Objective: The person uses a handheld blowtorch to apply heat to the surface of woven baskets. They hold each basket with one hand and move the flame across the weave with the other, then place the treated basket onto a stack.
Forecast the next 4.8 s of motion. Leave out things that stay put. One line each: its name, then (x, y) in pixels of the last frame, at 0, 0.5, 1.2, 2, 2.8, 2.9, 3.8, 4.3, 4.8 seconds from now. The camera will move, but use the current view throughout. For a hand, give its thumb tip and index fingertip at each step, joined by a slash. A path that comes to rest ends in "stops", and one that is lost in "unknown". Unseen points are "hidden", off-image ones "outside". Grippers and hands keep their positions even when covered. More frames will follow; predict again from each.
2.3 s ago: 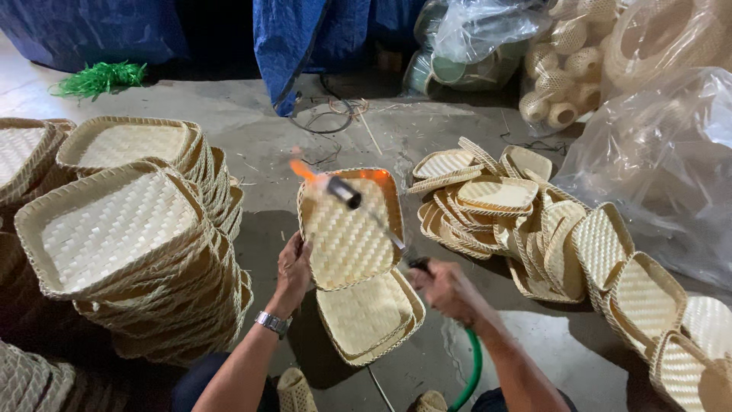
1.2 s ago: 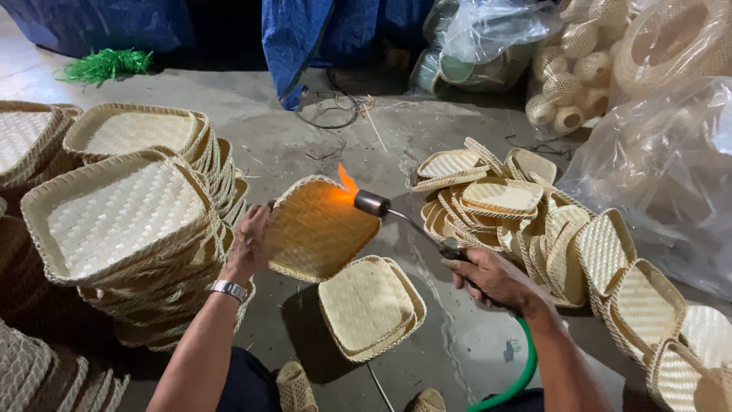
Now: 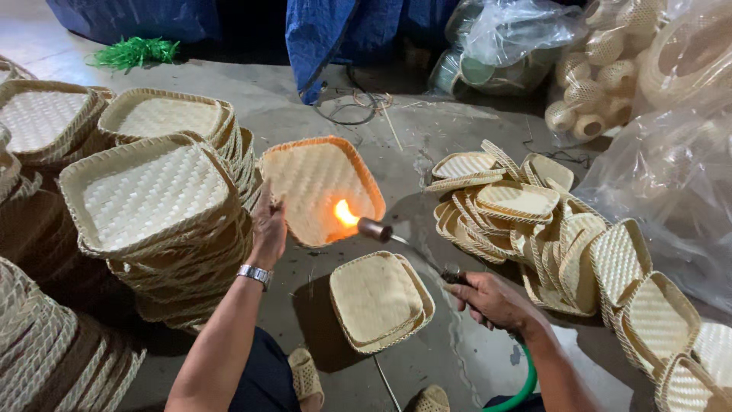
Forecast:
blowtorch with green hose: (416, 252) (461, 229) (419, 245) (401, 237) (383, 260) (379, 261) (420, 256) (447, 197) (429, 214)
square woven bamboo basket: (320, 190) (317, 238) (333, 239) (351, 224) (334, 192) (331, 191) (325, 181) (332, 192) (340, 195)
left hand: (285, 201)/(271, 176) (322, 237)/(320, 230) (316, 224)/(311, 217) (317, 218)/(326, 219) (253, 192)/(304, 191) (250, 192)/(302, 189) (251, 189)/(284, 189) (268, 194)/(277, 191) (279, 199)/(285, 207)
right hand: (452, 284)/(462, 303) (478, 270)/(482, 293) (446, 281)/(452, 301) (427, 277)/(432, 293) (413, 303)/(418, 307) (413, 305)/(418, 311) (447, 286)/(458, 308) (475, 237)/(479, 259) (452, 263)/(453, 276)

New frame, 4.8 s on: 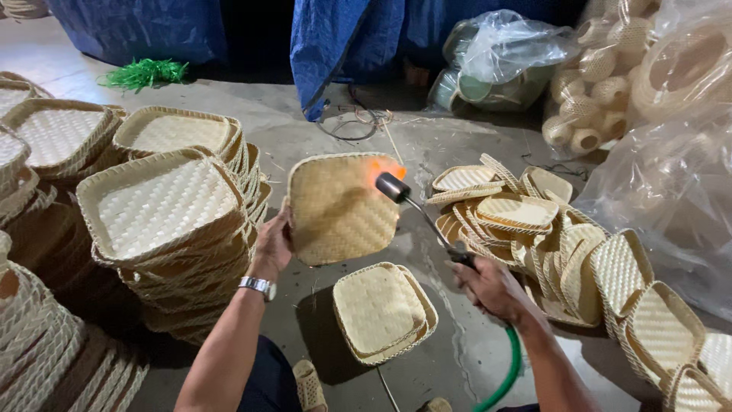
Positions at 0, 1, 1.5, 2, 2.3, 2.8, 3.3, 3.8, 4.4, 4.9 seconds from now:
blowtorch with green hose: (431, 224) (488, 236) (492, 232) (510, 245) (503, 246) (499, 243) (511, 246) (510, 249) (500, 248) (476, 241)
square woven bamboo basket: (343, 208) (165, 196) (139, 200) (129, 195) (146, 197) (172, 214) stops
left hand: (285, 211)/(291, 219) (229, 219)/(216, 192) (356, 300)/(354, 281) (207, 217)/(200, 222) (180, 220)/(191, 220) (342, 291)/(337, 277) (362, 337)/(342, 317) (348, 327)/(337, 320) (352, 319)/(331, 302) (361, 309)/(345, 294)
right hand: (455, 271)/(455, 285) (495, 268)/(494, 278) (506, 279)/(507, 297) (516, 293)/(523, 310) (511, 295)/(517, 311) (504, 284)/(510, 304) (512, 292)/(519, 310) (509, 294)/(517, 309) (504, 291)/(515, 301) (484, 287)/(493, 287)

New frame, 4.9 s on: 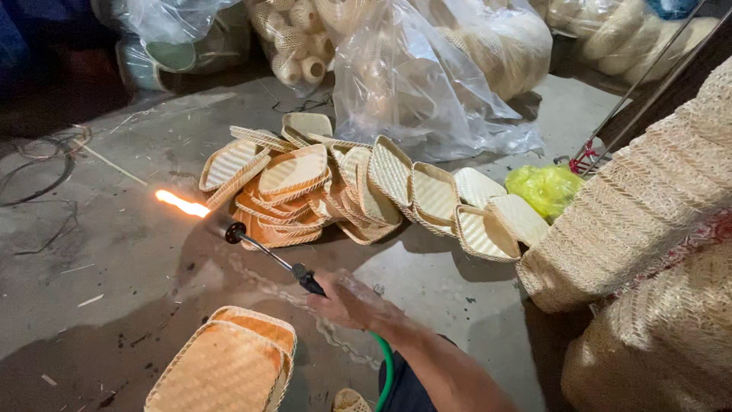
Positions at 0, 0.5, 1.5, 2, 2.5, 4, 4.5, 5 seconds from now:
blowtorch with green hose: (272, 255) (271, 258) (268, 252) (286, 240) (250, 299) (247, 304) (222, 247) (205, 248)
square woven bamboo basket: (217, 372) (231, 357) (248, 359) (226, 314) (53, 277) (64, 288) (85, 290) (104, 303)
left hand: (214, 379)/(185, 379) (194, 381)/(172, 382) (189, 362)/(183, 366) (170, 357)/(172, 363) (1, 357)/outside outside (9, 375)/(3, 351) (27, 373)/(13, 353)
right hand: (305, 299)/(315, 288) (303, 300)/(317, 294) (298, 296)/(316, 296) (309, 272)/(316, 275) (293, 324)/(301, 319) (282, 315)/(304, 313) (261, 270)/(283, 277) (244, 273)/(266, 279)

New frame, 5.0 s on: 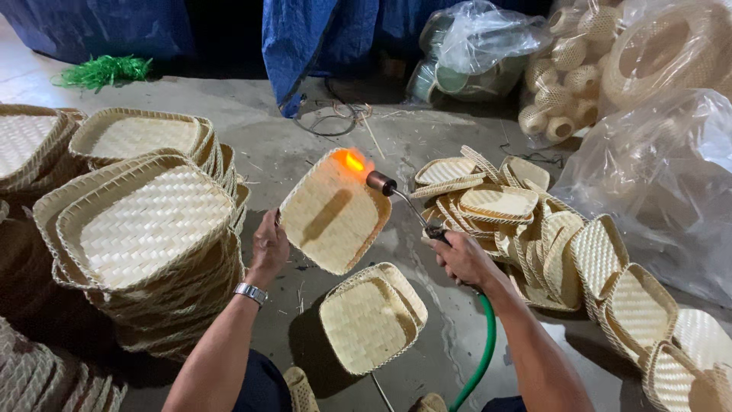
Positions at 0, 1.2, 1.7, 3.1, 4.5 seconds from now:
blowtorch with green hose: (413, 208) (384, 223) (461, 197) (392, 249) (408, 252)
square woven bamboo basket: (334, 211) (341, 197) (366, 202) (348, 226) (308, 206)
left hand: (279, 227)/(280, 211) (294, 219)/(286, 214) (313, 243)/(310, 234) (298, 219)/(300, 210) (258, 216)/(260, 217)
right hand: (429, 241)/(439, 257) (408, 260)/(413, 261) (436, 237)/(444, 247) (418, 293)/(424, 299) (428, 287)/(444, 300)

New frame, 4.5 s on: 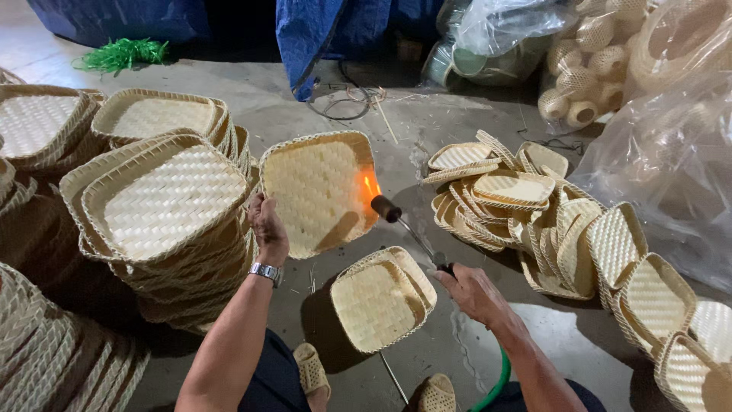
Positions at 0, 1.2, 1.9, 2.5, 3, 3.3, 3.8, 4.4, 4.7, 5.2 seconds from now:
blowtorch with green hose: (417, 239) (401, 238) (462, 221) (487, 223) (409, 249) (412, 239) (417, 232) (402, 239) (390, 248) (398, 265)
square woven bamboo basket: (319, 193) (332, 204) (351, 282) (337, 254) (355, 227) (358, 226) (357, 213) (363, 205) (362, 198) (329, 177)
left hand: (271, 203)/(273, 204) (284, 200)/(286, 201) (336, 247)/(337, 237) (335, 260)/(335, 259) (319, 221)/(318, 231) (322, 219)/(324, 227) (315, 213)/(322, 220) (317, 211)/(324, 214) (311, 207)/(319, 209) (282, 199)/(286, 194)
right hand: (437, 274)/(453, 287) (427, 275)/(442, 284) (476, 259)/(482, 282) (497, 265)/(505, 292) (440, 283)/(445, 296) (438, 276)/(448, 297) (445, 272)/(452, 295) (436, 275)/(433, 287) (422, 286)/(428, 296) (430, 298)/(431, 306)

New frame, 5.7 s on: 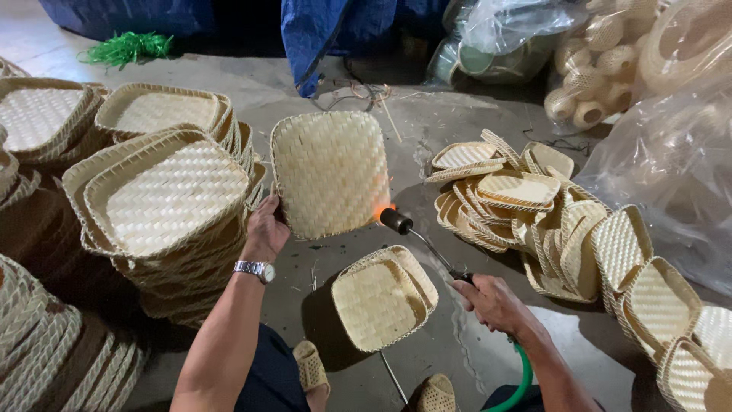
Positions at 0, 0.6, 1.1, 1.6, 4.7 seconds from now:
blowtorch with green hose: (431, 248) (453, 213) (447, 214) (443, 196) hidden
square woven bamboo basket: (329, 174) (342, 183) (343, 185) (351, 193) (304, 221)
square woven bamboo basket: (379, 303) (379, 303) (379, 303) (379, 303) (365, 281)
left hand: (274, 196)/(279, 192) (281, 195)/(285, 192) (281, 196)/(286, 193) (291, 201)/(298, 202) (333, 282)/(332, 267)
right hand: (459, 280)/(472, 303) (483, 247)/(493, 275) (481, 254)/(486, 277) (470, 240)/(465, 254) unknown

